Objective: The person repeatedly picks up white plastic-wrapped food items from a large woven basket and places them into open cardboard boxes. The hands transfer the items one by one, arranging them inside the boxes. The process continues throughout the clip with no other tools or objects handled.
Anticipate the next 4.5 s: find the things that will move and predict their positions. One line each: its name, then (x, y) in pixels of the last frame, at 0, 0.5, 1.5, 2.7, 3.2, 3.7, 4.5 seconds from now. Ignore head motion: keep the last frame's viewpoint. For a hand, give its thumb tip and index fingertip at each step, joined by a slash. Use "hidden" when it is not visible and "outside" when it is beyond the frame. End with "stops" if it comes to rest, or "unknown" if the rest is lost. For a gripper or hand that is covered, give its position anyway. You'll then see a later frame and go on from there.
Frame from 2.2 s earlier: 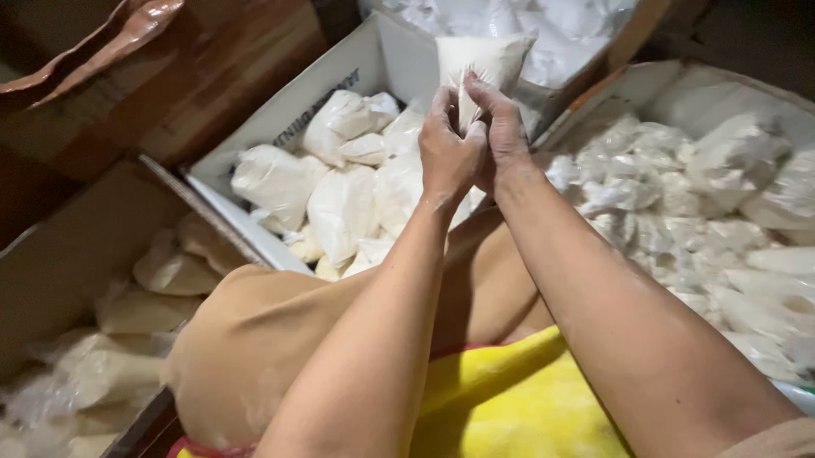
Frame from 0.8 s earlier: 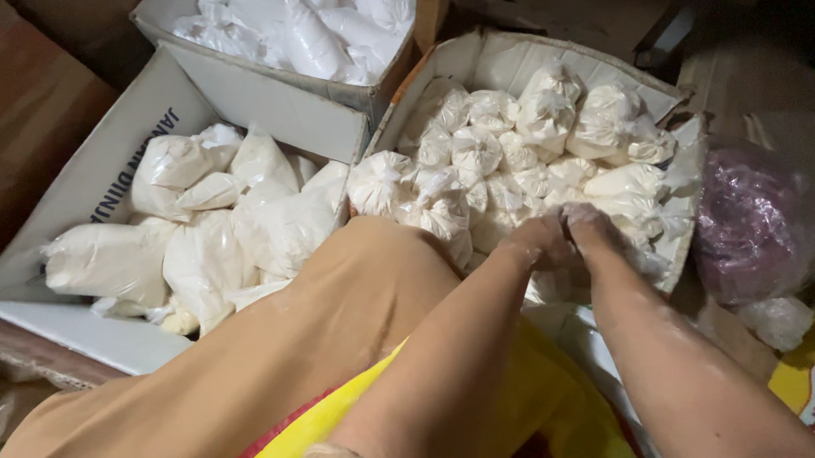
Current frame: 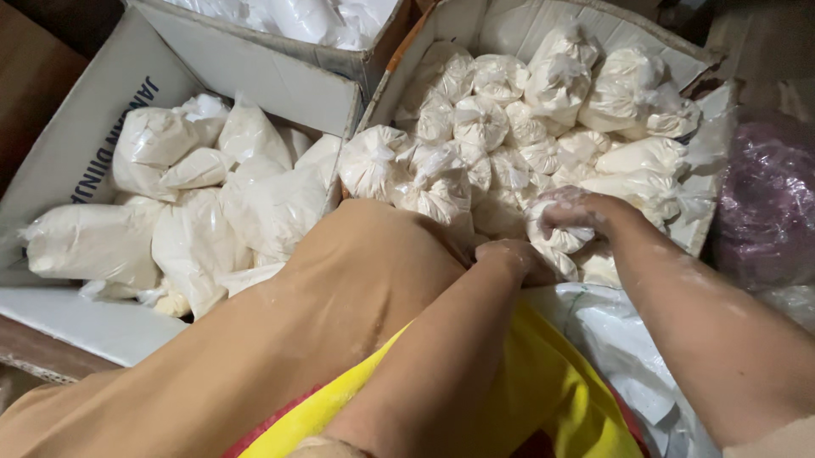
white flour bag: (558, 237) (576, 224) (561, 213) hidden hidden hidden hidden
large white flour bag: (197, 244) (197, 244) (197, 244) (197, 244) (197, 244) (197, 244) (170, 240)
left hand: (553, 285)/(541, 253) (581, 280)/(570, 256) (569, 248)/(552, 238) (217, 186)/(228, 170) (189, 257)/(151, 266) (189, 285)/(170, 315) (144, 265)/(149, 273)
right hand: (547, 234)/(535, 217) (576, 223)/(564, 209) (545, 215)/(529, 193) (160, 162)/(145, 147) (203, 229)/(201, 218) (220, 263)/(218, 247) (198, 261)/(206, 263)

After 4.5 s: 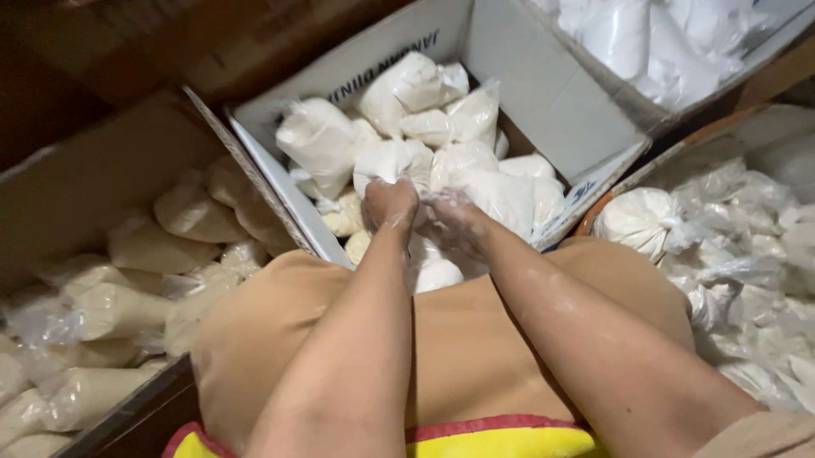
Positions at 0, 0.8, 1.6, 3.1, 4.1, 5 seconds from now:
large white flour bag: (392, 165) (408, 104) outside hidden hidden hidden
large knotted white flour bag: (318, 142) (318, 142) (318, 142) (318, 142) (318, 142) (344, 153)
left hand: (403, 180)/(391, 187) (431, 178)/(421, 166) (204, 64)/(190, 74) outside (409, 136)/(403, 136) (374, 170)/(327, 186)
right hand: (427, 201)/(421, 204) (447, 131)/(384, 148) (244, 37)/(213, 48) outside (445, 146)/(446, 131) (425, 174)/(428, 158)

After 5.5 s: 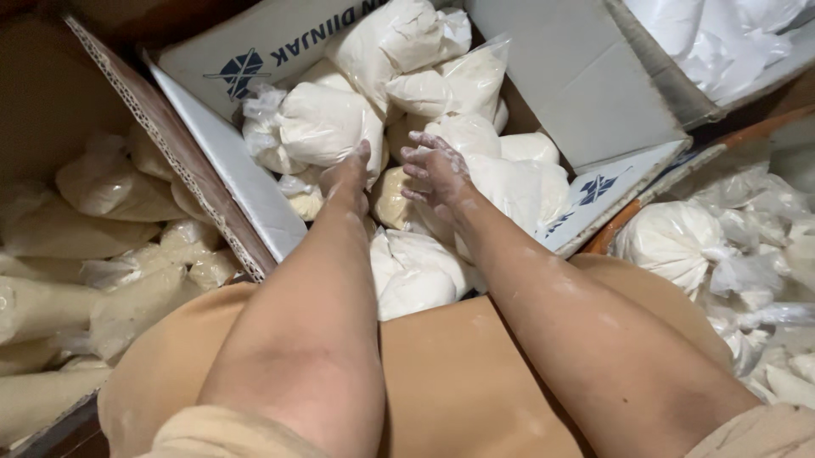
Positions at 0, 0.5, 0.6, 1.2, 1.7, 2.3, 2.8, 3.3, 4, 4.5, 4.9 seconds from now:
large knotted white flour bag: (325, 125) (366, 153) (372, 152) (422, 128) (438, 123) (439, 120) (475, 89) (719, 139) outside outside outside
knotted white flour bag: (265, 134) (265, 134) (265, 134) (265, 134) (304, 136) (308, 143) (360, 181) hidden hidden hidden hidden
left hand: (368, 143)/(360, 163) (372, 173)/(366, 176) (373, 175)/(371, 179) (377, 157)/(383, 153) (297, 153)/(293, 163) (309, 142)/(308, 140) (312, 90)/(321, 82) (564, 14)/(555, 54) outside outside outside
right hand: (411, 155)/(412, 134) (418, 136)/(427, 137) (424, 139)/(438, 134) (432, 150)/(419, 149) (450, 147)/(434, 138) (450, 141)/(436, 134) (507, 116)/(461, 97) (814, 137)/(696, 82) outside outside outside

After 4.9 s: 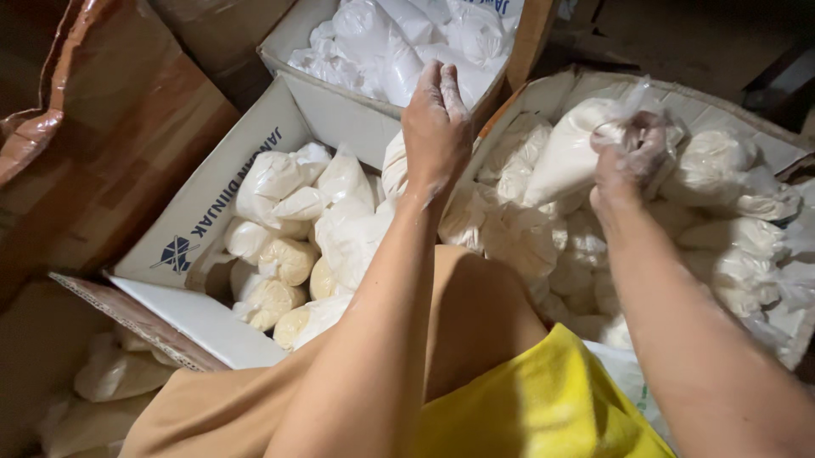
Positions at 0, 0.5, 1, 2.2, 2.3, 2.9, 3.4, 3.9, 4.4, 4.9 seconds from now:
large knotted white flour bag: (576, 153) (499, 159) (490, 165) (481, 157) stops
knotted white flour bag: (396, 165) (389, 174) (422, 192) (565, 103) (581, 107) (581, 206) (538, 176) (551, 166) (543, 163) (534, 159)
left hand: (448, 68)/(451, 74) (435, 74)/(442, 78) (402, 50)/(410, 45) (683, 195)/(671, 164) (653, 188)/(657, 143) (540, 240)/(540, 223) (545, 235)/(535, 233) (498, 182)/(481, 156) (350, 217)/(335, 205) (321, 276)/(295, 269)
right hand: (593, 142)/(627, 111) (500, 175)/(520, 155) (488, 171)/(503, 155) (643, 132)/(612, 124) (658, 135)/(624, 129) (644, 176)/(621, 175) (544, 166)/(556, 170) (551, 152)/(583, 149) (457, 93)/(480, 49) (305, 210)/(307, 190)

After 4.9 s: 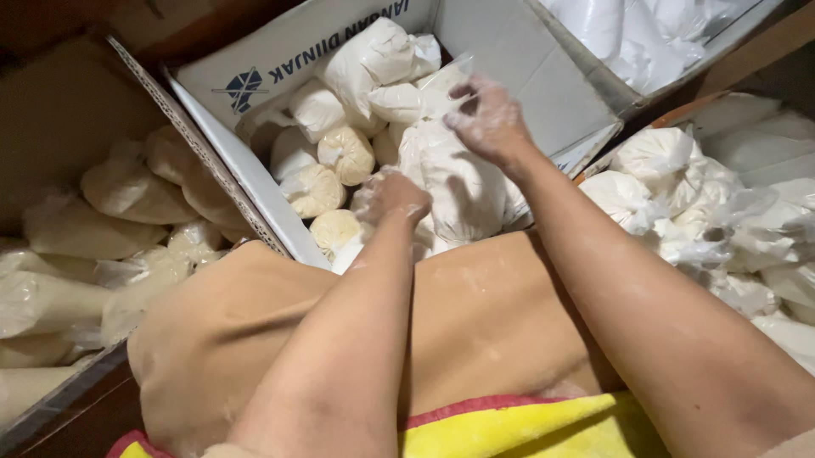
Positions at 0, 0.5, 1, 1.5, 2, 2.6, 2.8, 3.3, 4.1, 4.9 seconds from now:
plump white flour bag: (357, 252) (410, 255) (410, 259) (417, 253) (396, 121) (413, 121) (422, 113) (447, 87) (442, 98) (636, 91)
small white flour bag: hidden hidden hidden hidden (386, 261) (386, 261) (386, 261) (386, 261) (446, 246) (508, 122)
left hand: (417, 198)/(385, 176) (401, 224)/(380, 216) (402, 225)/(392, 219) (410, 211)/(406, 211) (339, 76)/(364, 82) (361, 152)/(353, 172) (410, 248)/(390, 252) (412, 282)/(386, 273) (431, 254)/(409, 247) (457, 128)/(436, 139)
right hand: (449, 120)/(457, 98) (382, 196)/(382, 186) (389, 199)/(389, 200) (404, 167)/(400, 180) (448, 80)/(398, 116) (459, 94)/(434, 95) (469, 95)/(446, 92) (497, 85)/(472, 76) (491, 85)/(467, 88) (691, 89)/(649, 71)

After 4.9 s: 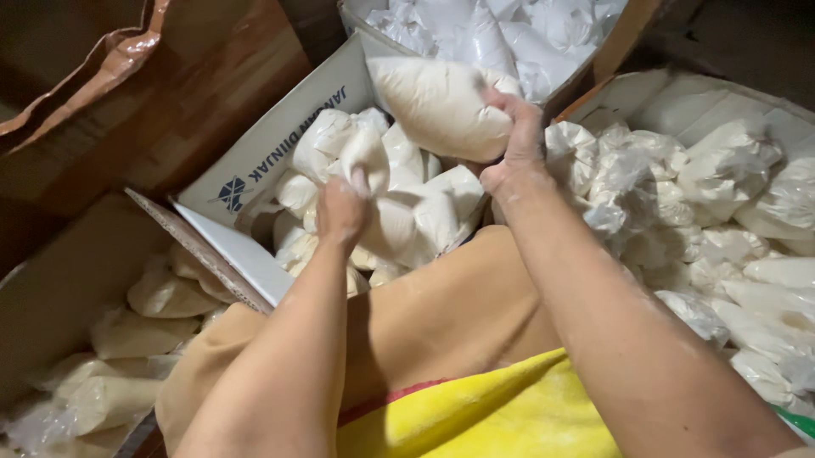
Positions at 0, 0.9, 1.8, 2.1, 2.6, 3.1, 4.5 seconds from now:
plump white flour bag: (443, 108) (646, 89) (601, 111) (601, 111) hidden hidden hidden
small white flour bag: (364, 159) (481, 48) (481, 22) (518, 21) (645, 39) (722, 101) hidden
small cream flour bag: (388, 226) (497, 144) (502, 133) (522, 141) (561, 169) (593, 198) (596, 218)
left hand: (359, 171)/(355, 184) (458, 77)/(454, 102) (460, 53)/(457, 77) (496, 51)/(486, 65) (601, 42)/(573, 69) (660, 94)/(609, 121) (637, 121)/(593, 161)
right hand: (494, 91)/(475, 85) (663, 69)/(693, 66) (632, 66)/(645, 61) (626, 32)/(631, 32) (665, 50)/(582, 64) (751, 109)/(687, 82) (644, 283)/(653, 253)

